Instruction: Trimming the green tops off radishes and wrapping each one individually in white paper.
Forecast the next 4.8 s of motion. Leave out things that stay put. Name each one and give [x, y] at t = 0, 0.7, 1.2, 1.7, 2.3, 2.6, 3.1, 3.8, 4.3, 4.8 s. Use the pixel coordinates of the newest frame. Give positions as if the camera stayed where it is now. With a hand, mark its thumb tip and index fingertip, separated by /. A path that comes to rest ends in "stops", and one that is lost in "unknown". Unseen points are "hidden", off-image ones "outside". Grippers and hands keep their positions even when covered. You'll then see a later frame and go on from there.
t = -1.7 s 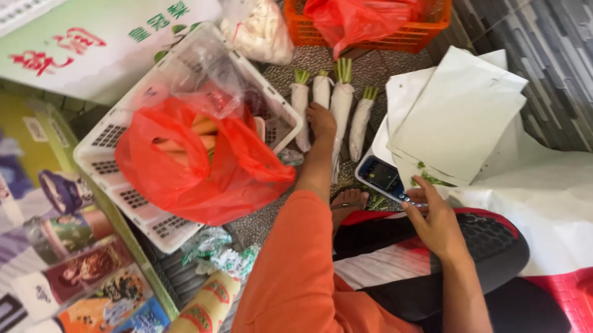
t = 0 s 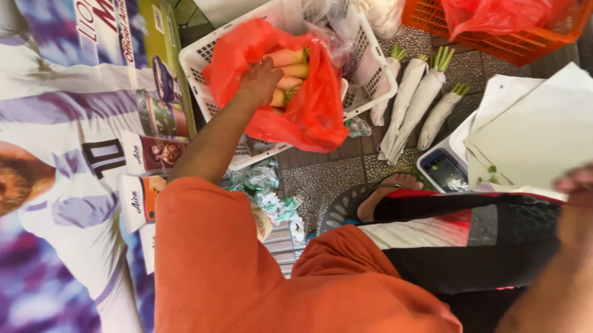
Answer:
large white radish with green stalks: hidden [298, 66] [353, 87] outside [510, 263] [522, 254] [519, 268] [564, 298] [548, 292] [557, 275]
utility knife with green end: hidden hidden hidden [537, 325] outside outside outside outside outside outside
red plastic bag of radishes: [276, 85] [291, 85] [310, 92] stops
left hand: [271, 90]/[277, 77] [307, 67]/[305, 78] [352, 69]/[370, 48] outside outside/[564, 258] [592, 220]/[588, 252] outside outside outside outside

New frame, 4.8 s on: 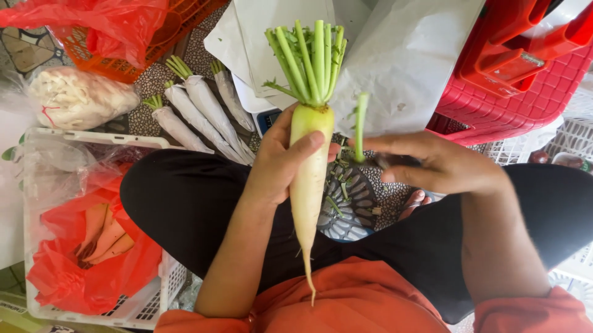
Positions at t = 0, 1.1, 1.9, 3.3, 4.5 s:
large white radish with green stalks: [309, 166] [317, 177] [311, 180] [314, 172] [309, 167]
utility knife with green end: [389, 162] [371, 131] [373, 139] [374, 158] [389, 188]
left hand: [318, 140]/[315, 104] [318, 130]/[340, 131] [303, 123]/[337, 140] [302, 127]/[327, 121] [322, 137]/[327, 111]
right hand: [387, 180]/[359, 135] [359, 144]/[360, 84] [366, 149]/[363, 107] [365, 153]/[354, 105] [387, 208]/[355, 136]

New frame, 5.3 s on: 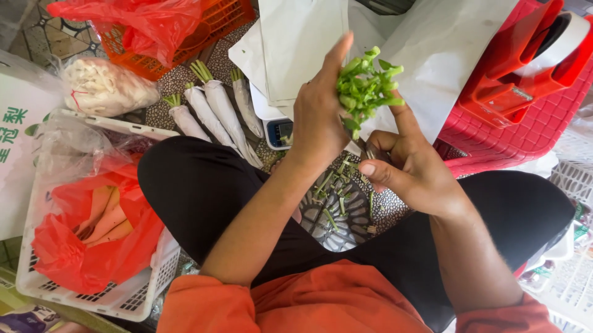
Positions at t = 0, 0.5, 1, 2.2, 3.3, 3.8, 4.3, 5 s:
large white radish with green stalks: [352, 106] [342, 109] [333, 113] [332, 125] [315, 82] [286, 74] [269, 77] [238, 64]
utility knife with green end: [372, 159] [372, 148] [361, 132] [373, 132] [361, 169] [404, 223] [419, 174] [385, 195]
left hand: [363, 101]/[351, 47] [348, 99]/[351, 75] [361, 110]/[345, 84] [344, 116]/[342, 102] [279, 22]/[267, 18] [197, 23]/[200, 24] [155, 31]/[156, 3] [111, 28]/outside
right hand: [363, 167]/[382, 86] [358, 148]/[375, 86] [352, 132]/[370, 90] [359, 123]/[361, 96] [361, 176]/[357, 160] [362, 181]/[348, 156] [420, 115]/[397, 89] [351, 154]/[341, 152]

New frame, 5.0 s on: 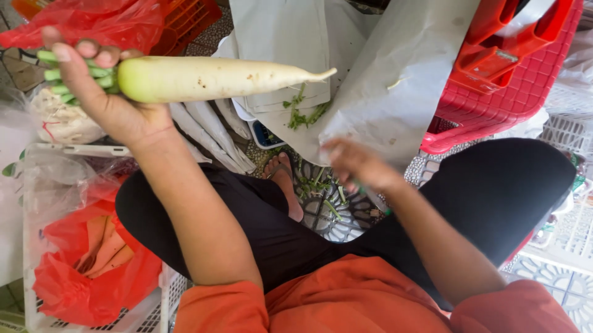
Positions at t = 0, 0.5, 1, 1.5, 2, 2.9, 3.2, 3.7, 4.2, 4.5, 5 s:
large white radish with green stalks: [204, 79] [240, 99] [425, 36] [475, 66] [427, 47] [462, 128] [391, 140] [371, 139] [389, 150] [400, 153] [400, 155]
utility knife with green end: [369, 192] [355, 198] [337, 204] hidden hidden hidden hidden hidden hidden hidden hidden
white wrapping paper sheet: [281, 44] [281, 44] [281, 44] [267, 51] [289, 51] [392, 129] [402, 100] [414, 104] [414, 104] [414, 104] [411, 108]
left hand: [64, 58]/[49, 30] [172, 46]/[144, 29] [388, 1]/outside [307, 95]/[306, 96] [309, 72]/[303, 73] [335, 159]/[333, 165] [321, 144]/[322, 150] [317, 155]/[323, 157] [388, 164]/[379, 166] [393, 164]/[376, 167] [398, 165]/[385, 167]
right hand: [331, 155]/[322, 154] [313, 203]/[315, 195] [411, 54]/outside [447, 95]/[475, 42] [416, 57]/[440, 13] [468, 173]/[477, 106] [384, 160]/[388, 117] [367, 162]/[376, 125] [425, 172]/[428, 153] [423, 194]/[444, 167] [438, 180]/[443, 181]

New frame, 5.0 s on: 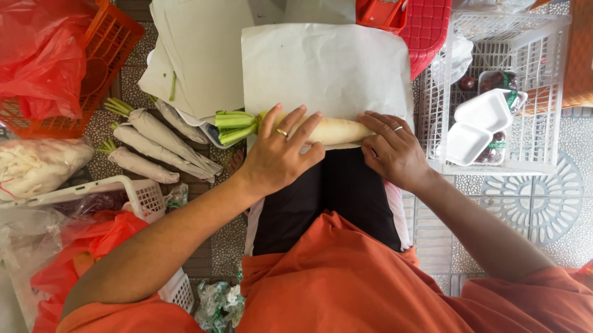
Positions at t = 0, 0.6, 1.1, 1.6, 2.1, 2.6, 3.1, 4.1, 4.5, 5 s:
large white radish with green stalks: [320, 130] [319, 137] [315, 136] [319, 139] [317, 136] [315, 140] [309, 138] [311, 143] [311, 140] [301, 140]
white wrapping paper sheet: [326, 83] [320, 96] [320, 95] [322, 100] [334, 89] [329, 96] [330, 102] [336, 108] [334, 108] [328, 102]
left hand: [319, 140]/[309, 145] [316, 146]/[300, 149] [300, 154]/[287, 142] [306, 147]/[313, 138] [302, 152]/[284, 151] [302, 153]/[278, 148] [272, 121]/[270, 115] [278, 152]/[281, 139] [282, 153]/[273, 141] [309, 159]/[315, 142]
right hand: [361, 143]/[367, 143] [395, 143]/[395, 141] [409, 137]/[408, 135] [401, 139]/[408, 134] [392, 145]/[394, 141] [399, 131]/[401, 127] [307, 155]/[310, 124] [321, 155]/[333, 157] [320, 154]/[333, 155] [316, 150]/[327, 147]

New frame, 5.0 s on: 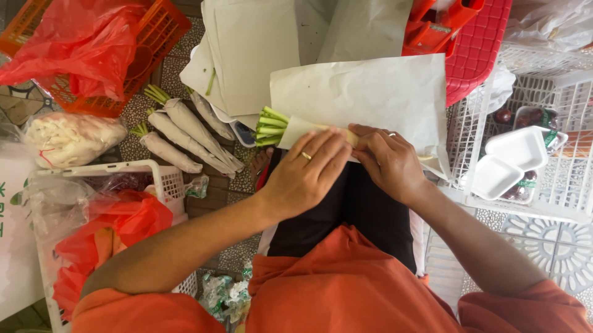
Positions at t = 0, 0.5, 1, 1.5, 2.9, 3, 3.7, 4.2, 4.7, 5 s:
large white radish with green stalks: [335, 138] [337, 134] [339, 142] [341, 145] [337, 152] [336, 154] [336, 150] [334, 131] [337, 50] [353, 57]
white wrapping paper sheet: [363, 106] [353, 101] [353, 107] [362, 118] [365, 136] [362, 140] [348, 148] [340, 133] [338, 53] [353, 62]
left hand: [340, 158]/[349, 142] [327, 142]/[336, 119] [339, 156]/[342, 120] [329, 162]/[321, 128] [346, 174]/[325, 138] [344, 175]/[323, 139] [331, 171]/[326, 134] [328, 153]/[332, 114] [374, 104]/[319, 66] [388, 94]/[359, 63]
right hand: [348, 150]/[359, 148] [332, 170]/[335, 140] [345, 156]/[355, 122] [356, 162]/[361, 128] [345, 171]/[343, 137] [343, 172]/[341, 135] [340, 174]/[349, 142] [335, 155]/[351, 122] [337, 114]/[352, 102] [317, 124]/[355, 98]

